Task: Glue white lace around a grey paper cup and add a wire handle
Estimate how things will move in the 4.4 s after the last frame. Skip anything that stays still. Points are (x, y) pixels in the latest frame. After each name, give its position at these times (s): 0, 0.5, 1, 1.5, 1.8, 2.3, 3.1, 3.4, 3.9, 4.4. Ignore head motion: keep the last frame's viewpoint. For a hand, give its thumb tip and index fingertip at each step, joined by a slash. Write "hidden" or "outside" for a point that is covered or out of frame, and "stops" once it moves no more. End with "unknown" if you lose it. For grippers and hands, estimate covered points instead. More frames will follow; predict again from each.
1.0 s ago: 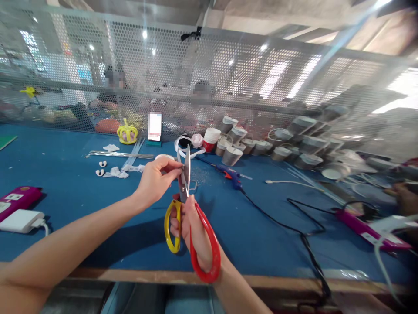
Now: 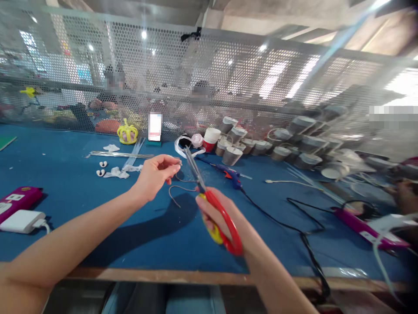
red and yellow handled scissors: (209, 202) (216, 194) (231, 196) stops
small white lace piece: (179, 166) (187, 179) (192, 186) (190, 185) stops
left hand: (181, 167)/(179, 166) (188, 182)/(185, 178) (194, 191)/(188, 188) (195, 191)/(189, 189) (192, 190)/(186, 187) (187, 184)/(189, 190) stops
right hand: (195, 194)/(195, 190) (207, 192)/(206, 183) (193, 189)/(187, 182) (191, 187)/(190, 184) (189, 185)/(190, 185) (192, 182)/(193, 183) (191, 182)/(192, 183) (191, 179)/(192, 182) (191, 182)/(191, 180) (192, 180)/(193, 183)

